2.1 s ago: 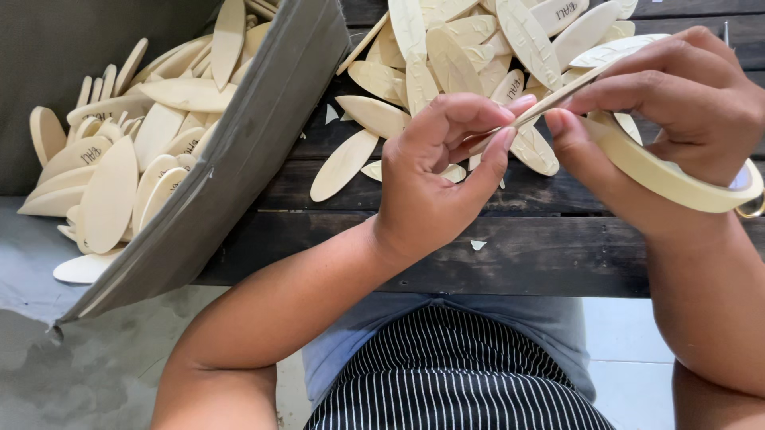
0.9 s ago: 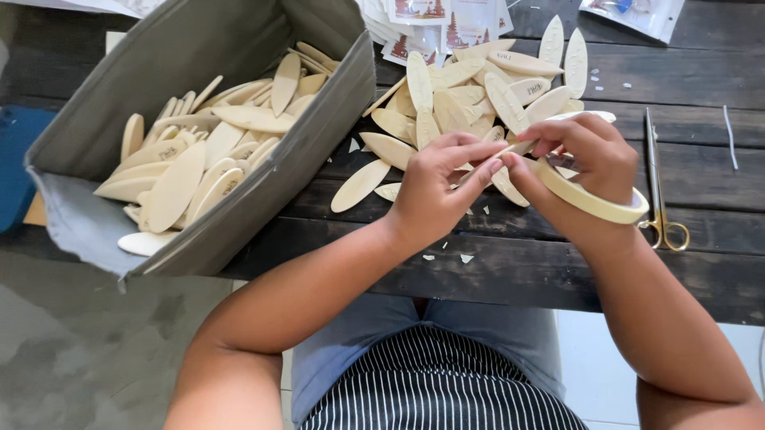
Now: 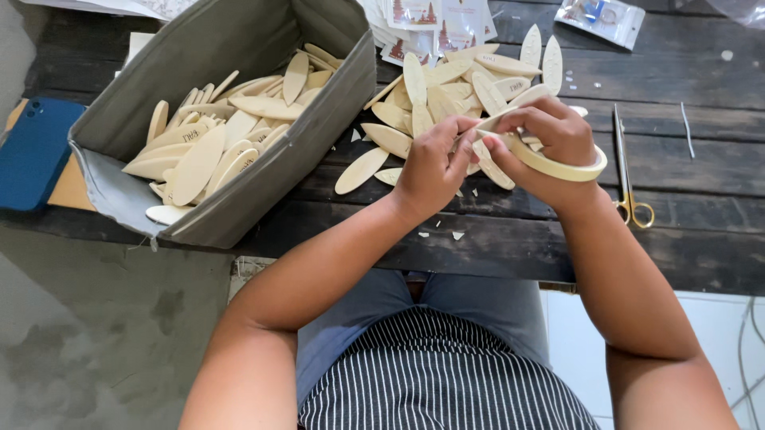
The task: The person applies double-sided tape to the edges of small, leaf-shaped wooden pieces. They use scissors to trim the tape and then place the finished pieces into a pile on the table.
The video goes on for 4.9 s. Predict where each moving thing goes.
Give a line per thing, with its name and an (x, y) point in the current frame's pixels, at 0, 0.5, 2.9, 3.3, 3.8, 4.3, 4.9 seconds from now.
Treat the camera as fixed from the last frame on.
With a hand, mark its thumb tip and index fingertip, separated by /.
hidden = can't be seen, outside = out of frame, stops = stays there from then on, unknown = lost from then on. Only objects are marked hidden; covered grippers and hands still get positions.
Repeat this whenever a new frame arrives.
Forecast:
leaf-shaped wooden piece: (480, 129) (481, 136) (488, 148) (480, 156) (485, 155) stops
roll of cream tape: (556, 154) (558, 162) (582, 162) (570, 174) (559, 167) (557, 164) (560, 161)
left hand: (473, 133)/(481, 123) (475, 143)/(485, 134) (475, 155)/(481, 145) (466, 156)/(473, 151) (470, 148)/(477, 140) (472, 144)/(479, 136) (473, 151)/(483, 134)
right hand: (486, 136)/(500, 132) (496, 131)/(502, 133) (502, 161)/(533, 139) (493, 167)/(507, 159) (505, 160)/(517, 153) (506, 155)/(518, 150) (508, 151)/(523, 133)

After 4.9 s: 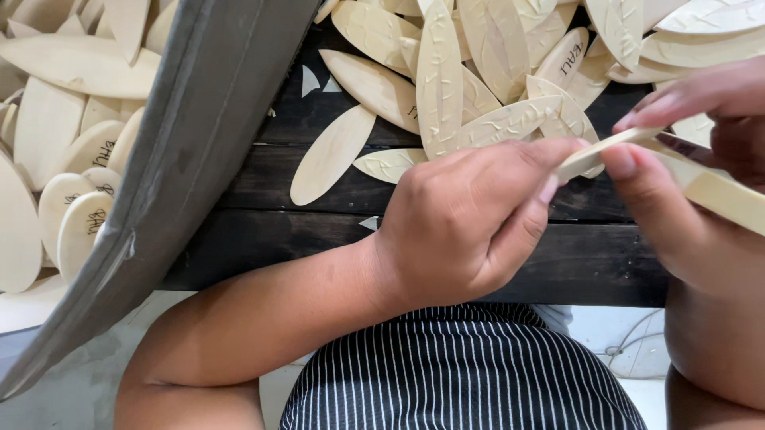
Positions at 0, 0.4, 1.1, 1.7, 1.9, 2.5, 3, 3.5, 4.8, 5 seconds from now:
leaf-shaped wooden piece: (576, 164) (556, 170) (560, 166) (560, 165) (551, 167) (522, 168) (519, 167) stops
roll of cream tape: (735, 201) (723, 214) (741, 211) (738, 207) (738, 208) (734, 210) (748, 225) (746, 195) stops
left hand: (547, 185)/(578, 144) (558, 182)/(579, 152) (558, 177)/(571, 149) (553, 177)/(577, 143) (554, 175)/(580, 144) (551, 169)/(533, 175) (551, 161)/(529, 166) (547, 165)/(531, 170) (552, 167)/(534, 174) (574, 171)/(532, 173)
right hand: (611, 139)/(663, 106) (586, 164)/(630, 126) (617, 156)/(648, 150) (608, 149)/(669, 150) (595, 150)/(666, 150) (595, 167)/(639, 140) (598, 167)/(627, 159) (606, 152)/(624, 147) (605, 155)/(642, 148) (601, 157)/(630, 153)

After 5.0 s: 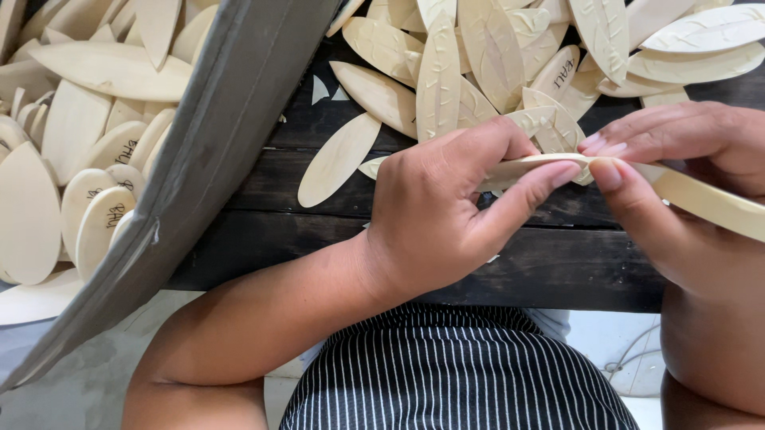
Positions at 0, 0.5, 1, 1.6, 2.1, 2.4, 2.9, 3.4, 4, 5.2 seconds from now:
leaf-shaped wooden piece: (512, 172) (502, 175) (493, 181) (490, 190) (474, 153) (478, 131) (473, 118) (473, 104) (515, 160) (421, 125)
roll of cream tape: (721, 201) (712, 198) (712, 206) (710, 233) (705, 199) (702, 182) (693, 188) (578, 204) (575, 197) (575, 197)
left hand: (564, 172)/(526, 176) (550, 168)/(559, 160) (561, 186)/(541, 185) (561, 194)/(537, 195) (537, 150)/(527, 155) (523, 119)/(536, 110) (520, 108)/(529, 69) (497, 95)/(501, 51) (541, 156)/(572, 131) (497, 126)/(545, 95)
right hand: (591, 164)/(618, 160) (576, 164)/(586, 154) (578, 181)/(590, 157) (572, 188)/(583, 176) (715, 176)/(678, 172) (681, 159)/(594, 189) (571, 215)/(588, 232) (534, 227)/(583, 239) (588, 142)/(603, 132) (727, 213)/(763, 196)

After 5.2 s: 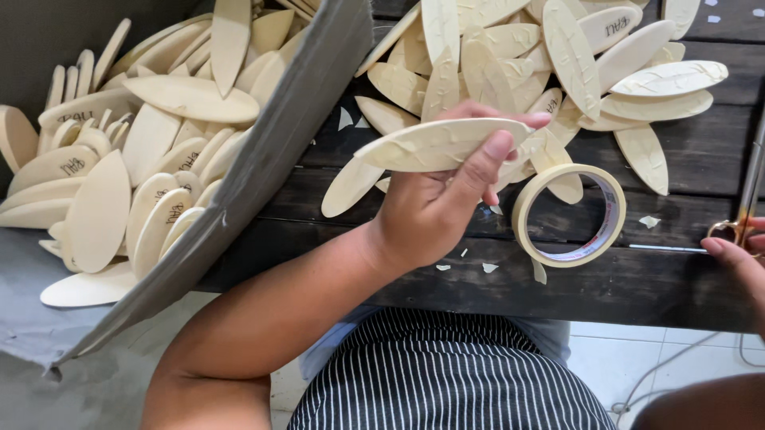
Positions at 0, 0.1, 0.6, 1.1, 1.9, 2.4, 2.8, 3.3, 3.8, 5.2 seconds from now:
leaf-shaped wooden piece: (442, 145) (452, 154) (465, 149) (461, 127) (443, 101) (455, 111) (456, 113) (457, 111) (443, 106) (430, 93)
gold-handled scissors: (752, 179) (750, 182) (727, 259) (696, 236) (585, 157) (557, 171) (546, 154) (536, 147) (534, 134) (556, 156)
left hand: (504, 144)/(541, 122) (511, 148)/(535, 109) (505, 147)/(542, 128) (499, 131)/(525, 95) (486, 124)/(488, 82) (483, 122)/(461, 115) (486, 125)/(467, 119) (482, 118)/(472, 114) (476, 114)/(467, 107) (484, 113)/(472, 86)
right hand: (714, 240)/(746, 225) (715, 240)/(743, 225) (711, 326)/(732, 310) (743, 302)/(716, 341) (580, 295)/(571, 233) (522, 294)/(561, 217) (503, 269)/(557, 207) (486, 255)/(545, 201) (483, 240)/(554, 207) (534, 269)/(588, 190)

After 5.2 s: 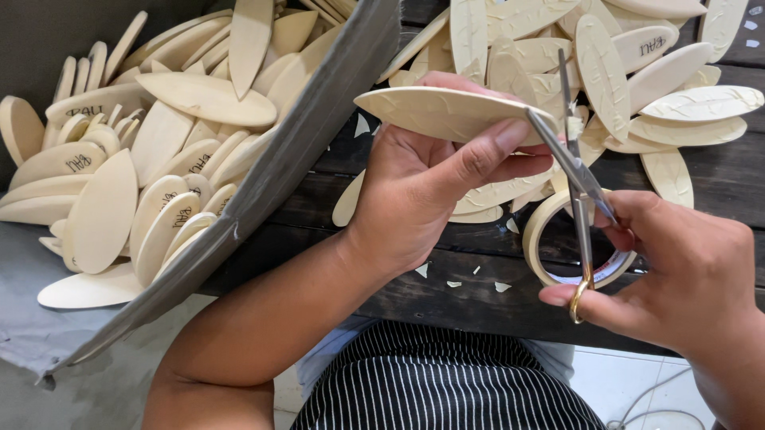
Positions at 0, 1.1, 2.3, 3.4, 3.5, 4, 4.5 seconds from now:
leaf-shaped wooden piece: (454, 115) (451, 109) (462, 104) (472, 100) (475, 113) (542, 189) (559, 230)
gold-handled scissors: (576, 182) (577, 168) (587, 176) (583, 172) (638, 151) (701, 144) (644, 143)
left hand: (510, 140)/(499, 110) (512, 146)/(503, 107) (527, 161)/(528, 120) (522, 156)/(523, 123) (528, 155)/(528, 127) (577, 213)/(592, 186) (585, 251)/(619, 205)
right hand: (543, 293)/(604, 216) (553, 261)/(615, 219) (548, 283)/(620, 212) (567, 264)/(608, 243) (589, 268)/(604, 245) (613, 234)/(627, 208) (601, 235)/(618, 211)

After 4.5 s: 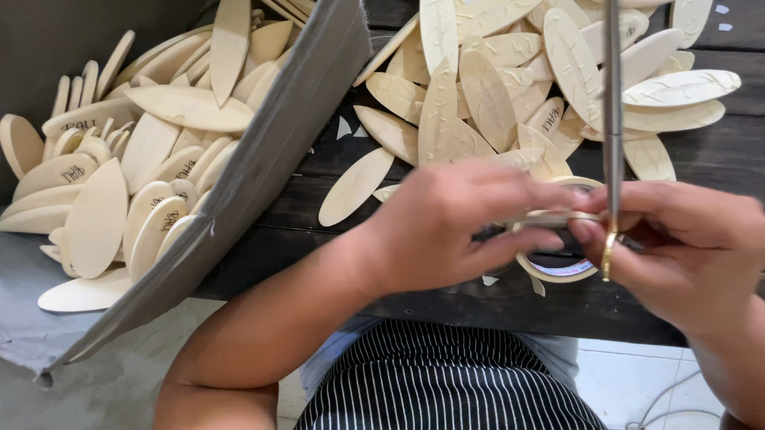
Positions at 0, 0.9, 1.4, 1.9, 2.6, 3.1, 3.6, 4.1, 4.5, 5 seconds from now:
leaf-shaped wooden piece: (532, 221) (490, 177) (483, 167) (451, 147) (454, 150) (448, 148) (447, 137) (446, 148) (444, 148) (437, 143)
gold-handled scissors: (613, 131) (623, 133) (600, 143) (550, 168) (547, 159) (549, 152) (616, 142) (570, 157) stops
left hand: (552, 239)/(578, 191) (515, 172)/(540, 139) (504, 162)/(530, 115) (467, 136)/(499, 129) (470, 141)/(505, 118) (472, 133)/(497, 105) (465, 125)/(500, 106) (475, 144)/(502, 119) (472, 140)/(493, 115) (457, 136)/(487, 126)
right hand: (578, 225)/(593, 200) (577, 248)/(596, 212) (566, 259)/(588, 217) (533, 257)/(580, 207) (530, 244)/(601, 205) (535, 234)/(595, 212) (579, 260)/(604, 202) (567, 246)/(638, 194) (566, 239)/(644, 211) (580, 226)/(645, 199)

